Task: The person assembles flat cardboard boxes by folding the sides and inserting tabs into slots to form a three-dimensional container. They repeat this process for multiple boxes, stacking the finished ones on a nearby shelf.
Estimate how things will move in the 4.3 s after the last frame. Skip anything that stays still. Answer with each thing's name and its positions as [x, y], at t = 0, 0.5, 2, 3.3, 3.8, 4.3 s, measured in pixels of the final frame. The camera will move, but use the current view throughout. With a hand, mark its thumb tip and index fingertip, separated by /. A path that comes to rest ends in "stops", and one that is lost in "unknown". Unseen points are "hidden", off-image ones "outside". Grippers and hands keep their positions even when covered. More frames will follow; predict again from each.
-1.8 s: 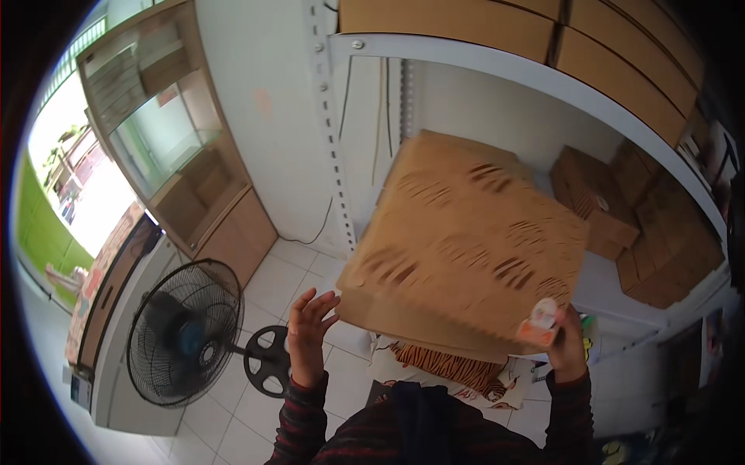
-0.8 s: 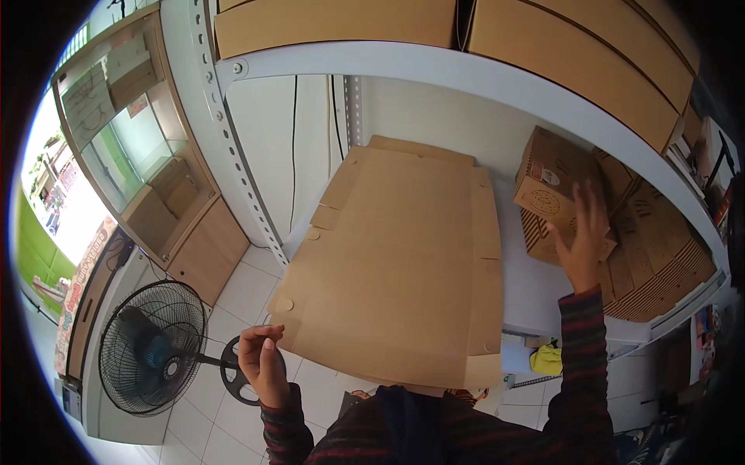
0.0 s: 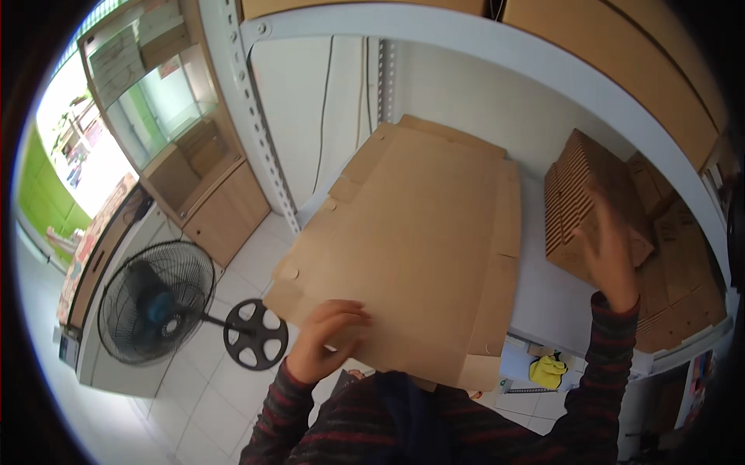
cardboard box blank with striped flap: [407, 250] [414, 266] [418, 234] [397, 256] stops
left hand: [360, 338]/[366, 322] [426, 377]/[427, 360] [459, 321]/[457, 313] [449, 363]/[450, 355] [452, 360]/[445, 333] [440, 359]/[450, 339]
right hand: [582, 230]/[590, 188] [482, 371]/[477, 360] [485, 314]/[483, 292] [484, 268]/[480, 256] [455, 291]/[451, 255] [474, 303]/[468, 276]

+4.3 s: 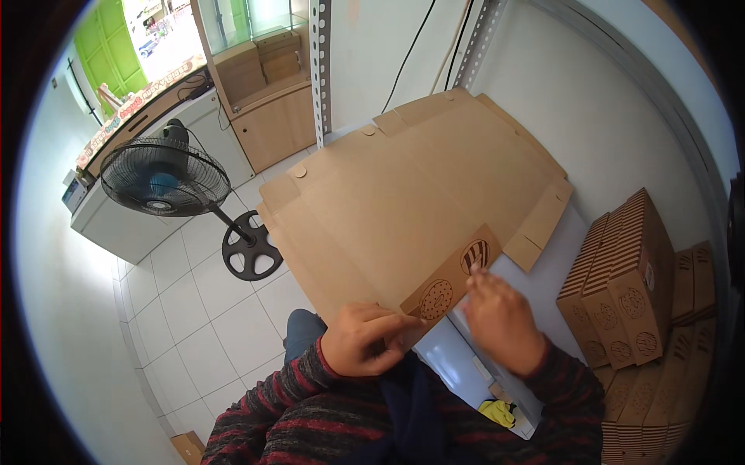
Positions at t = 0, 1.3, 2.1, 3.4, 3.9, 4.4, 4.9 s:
cardboard box blank with striped flap: [413, 215] [421, 215] [418, 208] [425, 210] [426, 213] [440, 224] [445, 227]
left hand: [396, 341]/[417, 326] [387, 344]/[405, 335] [393, 344]/[405, 341] [426, 350]/[438, 325] [275, 229]/[266, 195] [307, 238]/[301, 198] [289, 251]/[306, 226]
right hand: [463, 305]/[472, 275] [545, 254]/[541, 253] [503, 237]/[510, 239] [446, 348]/[445, 325] [447, 362]/[452, 362] [483, 365]/[486, 362] [486, 363]/[490, 361]

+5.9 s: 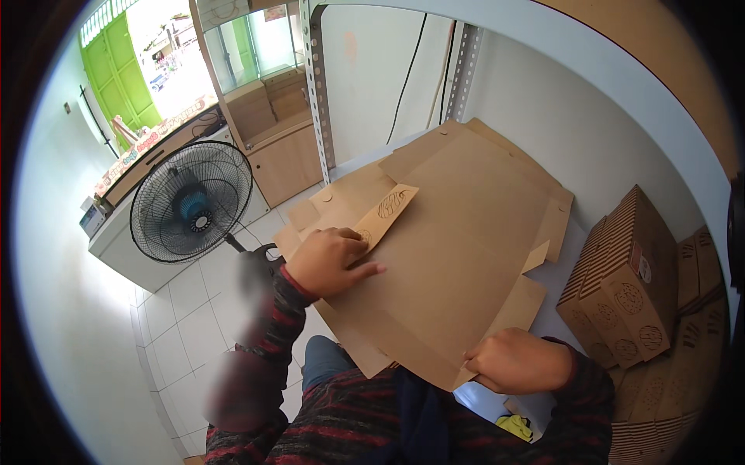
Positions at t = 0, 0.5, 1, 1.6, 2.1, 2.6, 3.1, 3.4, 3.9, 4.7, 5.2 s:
cardboard box blank with striped flap: [448, 246] [441, 238] [441, 241] [443, 241] [455, 237] [463, 237] [464, 235] [464, 234] [451, 237] [463, 205] [516, 151]
stack of flat cardboard blanks: [355, 343] [355, 343] [355, 343] [355, 343] [355, 343] [355, 343] [355, 343] [355, 343] [355, 343] [389, 270] [430, 182]
left hand: [379, 269]/[363, 251] [307, 229]/[302, 196] [341, 242]/[342, 216] [335, 294]/[342, 249] [349, 260]/[342, 247] [386, 258]/[370, 208] [391, 262]/[374, 202] unknown
right hand: [485, 374]/[492, 369] [495, 365]/[504, 361] [490, 371]/[496, 365] [485, 368]/[474, 359] [464, 385]/[451, 319] [461, 335]/[460, 293] [465, 338]/[476, 313] [460, 337]/[471, 315] [479, 360]/[484, 321] [545, 253]/[540, 239] [609, 204]/[600, 194]

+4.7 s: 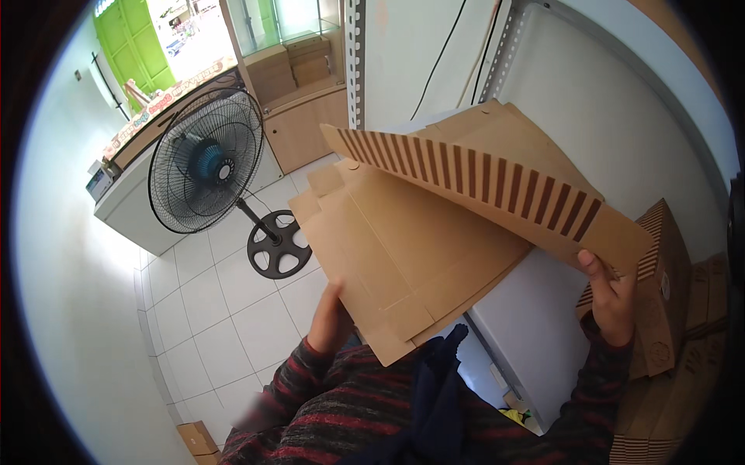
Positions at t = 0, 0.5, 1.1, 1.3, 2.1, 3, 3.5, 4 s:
cardboard box blank with striped flap: [506, 192] [560, 145] [525, 172] [473, 213] [480, 218] [453, 225] stops
stack of flat cardboard blanks: [413, 250] [442, 171] [329, 247] stops
left hand: [336, 273]/[358, 267] [539, 235]/[499, 155] [314, 271]/[275, 231] [395, 318]/[353, 229] [377, 348]/[393, 324] [421, 390]/[421, 368] [412, 354]/[400, 353] [400, 326]/[389, 333]
right hand: [583, 255]/[578, 240] [644, 216]/[635, 203] [596, 253]/[593, 238] [501, 327]/[493, 292] [466, 314]/[472, 292] [476, 327]/[478, 322] [493, 318]/[498, 315] [493, 332]/[505, 331]

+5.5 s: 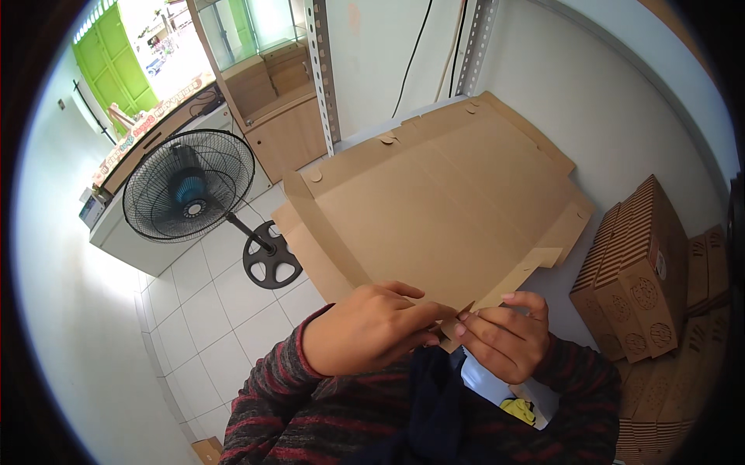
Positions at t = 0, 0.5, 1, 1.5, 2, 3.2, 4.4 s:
cardboard box blank with striped flap: [440, 215] [438, 216] [439, 218] [440, 221] [439, 214] [440, 209] [453, 197]
left hand: [436, 344]/[453, 315] [430, 346]/[444, 318] [434, 342]/[437, 334] [427, 348]/[424, 342] [418, 342]/[424, 327] [469, 295]/[477, 278] [488, 275]/[496, 262]
right hand: [468, 338]/[465, 332] [457, 327]/[456, 305] [451, 334]/[454, 321] [457, 344]/[456, 305] [549, 264]/[547, 263] [516, 277]/[515, 277] [526, 284]/[532, 288]

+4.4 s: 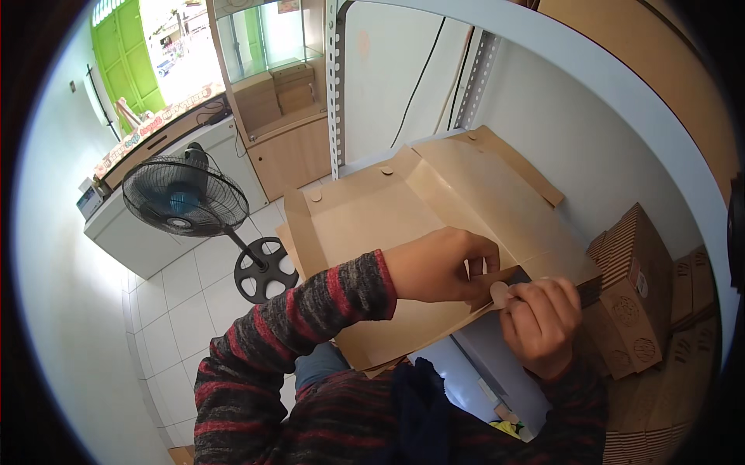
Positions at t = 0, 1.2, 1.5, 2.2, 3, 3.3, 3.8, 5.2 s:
cardboard box blank with striped flap: [448, 221] [454, 222] [454, 222] [450, 227] [438, 226] [432, 229] [421, 234] [427, 224]
left hand: [477, 292]/[484, 281] [471, 299]/[489, 289] [476, 302]/[491, 291] [476, 316]/[476, 310] [453, 297]/[458, 273] [277, 202]/[273, 184] [306, 192]/[307, 182] [413, 178]/[419, 153]
right hand: [512, 300]/[517, 304] [515, 310]/[518, 305] [509, 306]/[513, 302] [500, 313]/[508, 310] [504, 297]/[495, 282] [498, 314]/[491, 282] [396, 380]/[399, 311] [335, 316]/[342, 297]

